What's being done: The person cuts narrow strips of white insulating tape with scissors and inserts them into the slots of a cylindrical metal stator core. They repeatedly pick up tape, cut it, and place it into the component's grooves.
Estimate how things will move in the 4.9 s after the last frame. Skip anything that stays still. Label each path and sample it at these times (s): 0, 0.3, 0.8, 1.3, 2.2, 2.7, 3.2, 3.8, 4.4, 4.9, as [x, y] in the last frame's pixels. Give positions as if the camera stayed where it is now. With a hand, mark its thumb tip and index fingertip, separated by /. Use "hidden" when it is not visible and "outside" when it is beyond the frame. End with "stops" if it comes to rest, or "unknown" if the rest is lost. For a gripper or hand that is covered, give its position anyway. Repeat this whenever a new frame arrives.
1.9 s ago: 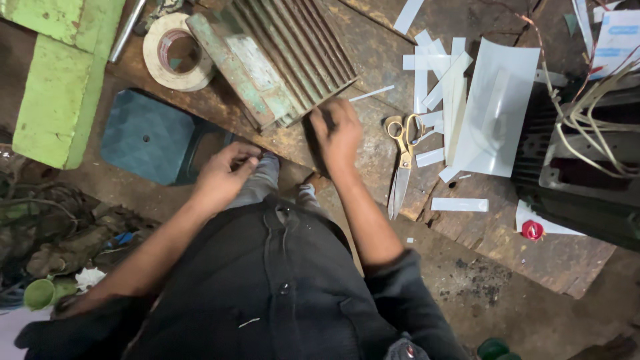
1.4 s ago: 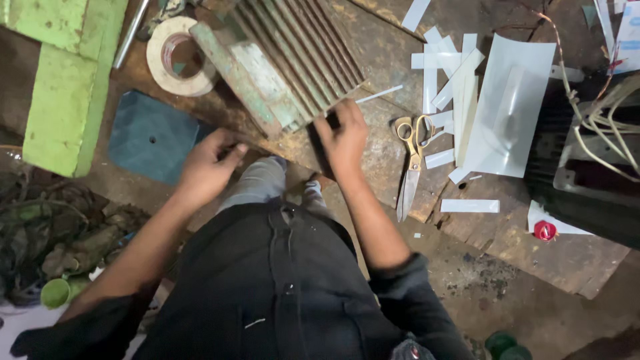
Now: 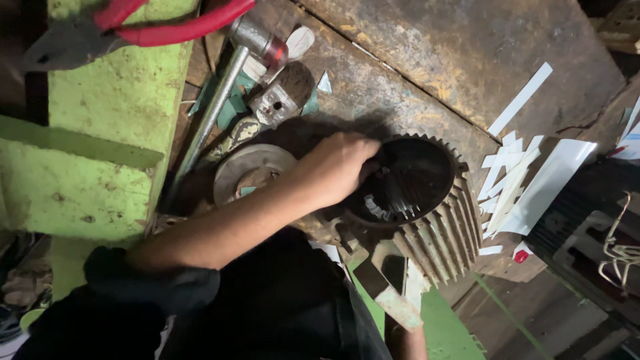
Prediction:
ribbed metal stator housing: [412, 220] [410, 212] [391, 183] [414, 228] stops
white insulation strip: [492, 178] [492, 178] [503, 173] [432, 241] [422, 279] [461, 336] [464, 353] [446, 358] outside [435, 332]
left hand: [354, 161]/[372, 153] [369, 159]/[370, 149] [356, 128]/[351, 112] [368, 282]/[361, 269] [400, 282]/[415, 281] [440, 308]/[442, 297] [435, 303]/[442, 298] [447, 310]/[441, 298] [446, 332]/[446, 319] [401, 300]/[418, 276]
right hand: [394, 296]/[391, 292] [392, 258]/[389, 252] [456, 185]/[472, 176] [376, 262]/[418, 233] [415, 235]/[402, 227] [450, 300]/[453, 290] [452, 326]/[464, 329] [458, 315]/[461, 311] [454, 331]/[461, 331] [448, 297]/[453, 287]

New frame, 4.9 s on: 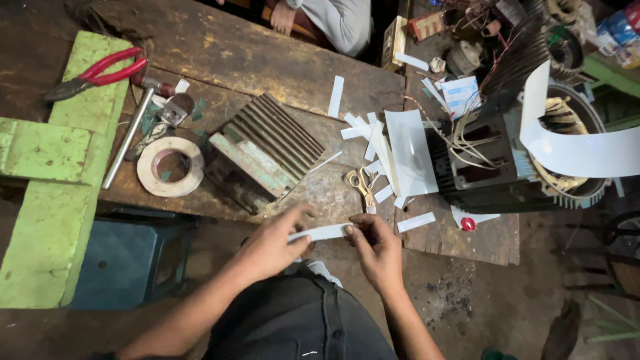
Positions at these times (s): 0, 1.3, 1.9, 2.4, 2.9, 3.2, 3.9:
gold-handled scissors: [367, 194] [367, 194] [371, 199] [355, 204] [354, 203] [358, 235] [372, 225]
white insulation strip: [322, 233] [341, 233] [316, 190] [319, 194] [316, 192] [339, 201] [314, 189]
left hand: [308, 242]/[311, 214] [338, 226]/[338, 220] [335, 214]/[336, 206] [329, 220]/[337, 198] [336, 215]/[337, 210] [339, 239]/[348, 234] [345, 201]/[345, 197]
right hand: [347, 228]/[350, 220] [342, 240]/[346, 232] [360, 196]/[366, 185] [344, 200]/[350, 190] [350, 197]/[352, 188] [347, 208]/[342, 214] [360, 206]/[369, 203]

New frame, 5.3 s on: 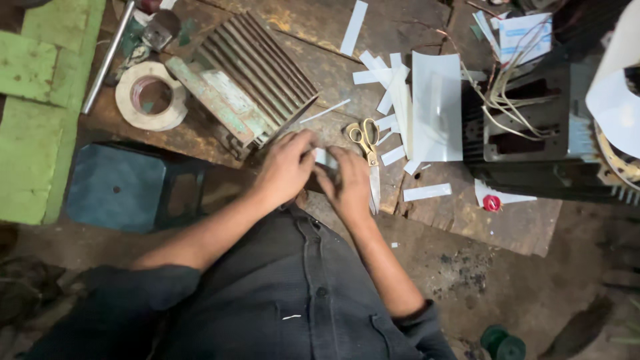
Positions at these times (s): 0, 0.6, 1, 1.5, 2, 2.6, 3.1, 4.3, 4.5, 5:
ribbed metal stator housing: [243, 84] [243, 84] [243, 84] [243, 84] [243, 84] [250, 99] [307, 145] [265, 99] [241, 84] [241, 84]
white insulation strip: [323, 157] [290, 133] [288, 132] [285, 131] [281, 135] hidden hidden hidden hidden hidden
white insulation strip: [393, 90] [393, 90] [393, 90] [393, 90] [393, 90] [393, 90] hidden [393, 89] [356, 94] [307, 186]
left hand: [313, 153]/[314, 143] [249, 171]/[244, 163] [231, 187]/[228, 180] [225, 187]/[222, 179] [216, 178]/[212, 174] [179, 102]/[180, 98] [232, 88]/[240, 80] [209, 73]/[218, 80] [167, 101]/[176, 110] [300, 195]/[298, 175]
right hand: [319, 171]/[333, 148] [281, 132]/[287, 124] [275, 124]/[277, 120] [277, 130]/[284, 127] [279, 138]/[286, 133] [300, 166]/[311, 155] [343, 277]/[351, 272] [387, 122]/[400, 111] [352, 132]/[361, 118] [318, 189]/[318, 178]

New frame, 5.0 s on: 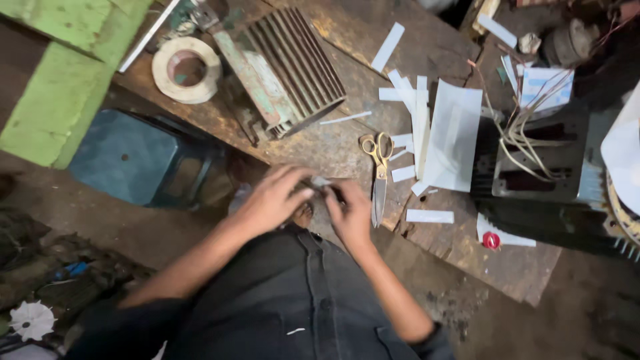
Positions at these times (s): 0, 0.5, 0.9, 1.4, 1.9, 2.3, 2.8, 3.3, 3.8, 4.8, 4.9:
white insulation strip: [320, 183] [330, 201] [333, 188] [313, 180] [337, 164] [321, 157] [312, 165] [330, 165] [333, 158] [338, 146] [338, 145]
left hand: [310, 191]/[312, 172] [334, 190]/[332, 179] [337, 176]/[340, 169] [327, 156]/[322, 144] [325, 158]/[326, 148] [298, 153]/[295, 132] [310, 166]/[311, 157] [320, 162]/[322, 155] [337, 191]/[338, 181] [341, 179]/[356, 157] [340, 181]/[356, 159]
right hand: [326, 192]/[328, 181] [350, 196]/[354, 186] [348, 188]/[354, 182] [360, 155]/[364, 149] [366, 166]/[370, 164] [371, 170]/[374, 160] [339, 178]/[342, 172] [355, 175]/[361, 169] [345, 207]/[347, 203] [366, 165]/[375, 163] [364, 165]/[372, 162]

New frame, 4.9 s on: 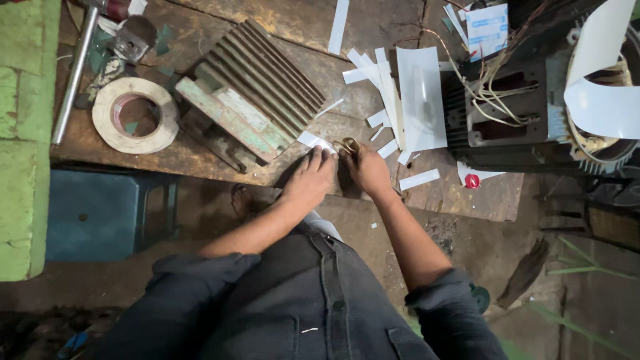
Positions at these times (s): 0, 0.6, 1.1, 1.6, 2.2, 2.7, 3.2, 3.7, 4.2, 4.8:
gold-handled scissors: [351, 156] [369, 149] [375, 162] [380, 170] [370, 171] [361, 154] [357, 154] [389, 154] stops
white insulation strip: [317, 143] [313, 136] [341, 154] [351, 158] [322, 141] [319, 144] [318, 142] [345, 153] [282, 149] [283, 148]
left hand: [326, 174]/[335, 148] [334, 164]/[340, 157] [342, 184]/[336, 165] [349, 160]/[344, 154] [329, 177]/[335, 158] [330, 175]/[340, 153] [333, 170]/[336, 161] [331, 143]/[333, 133] [258, 179]/[252, 169] [235, 204]/[227, 194]
right hand: [343, 150]/[349, 144] [355, 138]/[364, 133] [354, 155]/[355, 151] [358, 158]/[361, 156] [362, 163]/[372, 153] [345, 149]/[353, 141] [351, 149]/[353, 137] [345, 164]/[357, 140] [279, 155]/[281, 142] [265, 137]/[263, 133]

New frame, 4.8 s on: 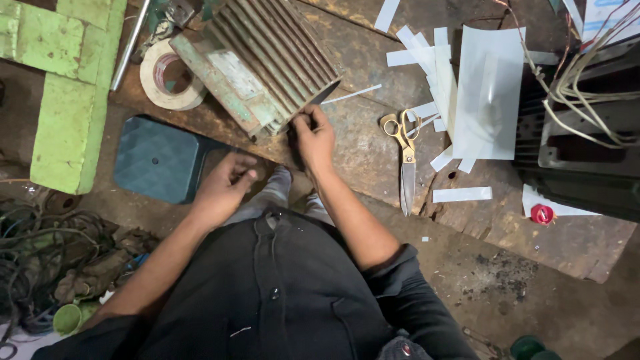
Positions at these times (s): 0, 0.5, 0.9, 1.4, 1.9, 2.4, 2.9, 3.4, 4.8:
white insulation strip: [442, 159] [442, 159] [442, 159] [442, 159] [442, 159] [449, 159] [416, 180] [357, 163] [350, 149]
left hand: [254, 175]/[251, 164] [248, 174]/[244, 162] [229, 154]/[226, 146] [175, 18]/[202, 36] [227, 20]/outside [204, 37]/[211, 36] [277, 171]/[276, 166] [343, 170]/[347, 160] [314, 181]/[317, 154]
right hand: [296, 114]/[295, 110] [300, 131]/[312, 121] [303, 127]/[309, 123] [298, 120]/[305, 118] [296, 113]/[309, 111] [436, 175]/[446, 160] [413, 217]/[408, 203] [367, 175]/[373, 168] [364, 154]/[368, 150]

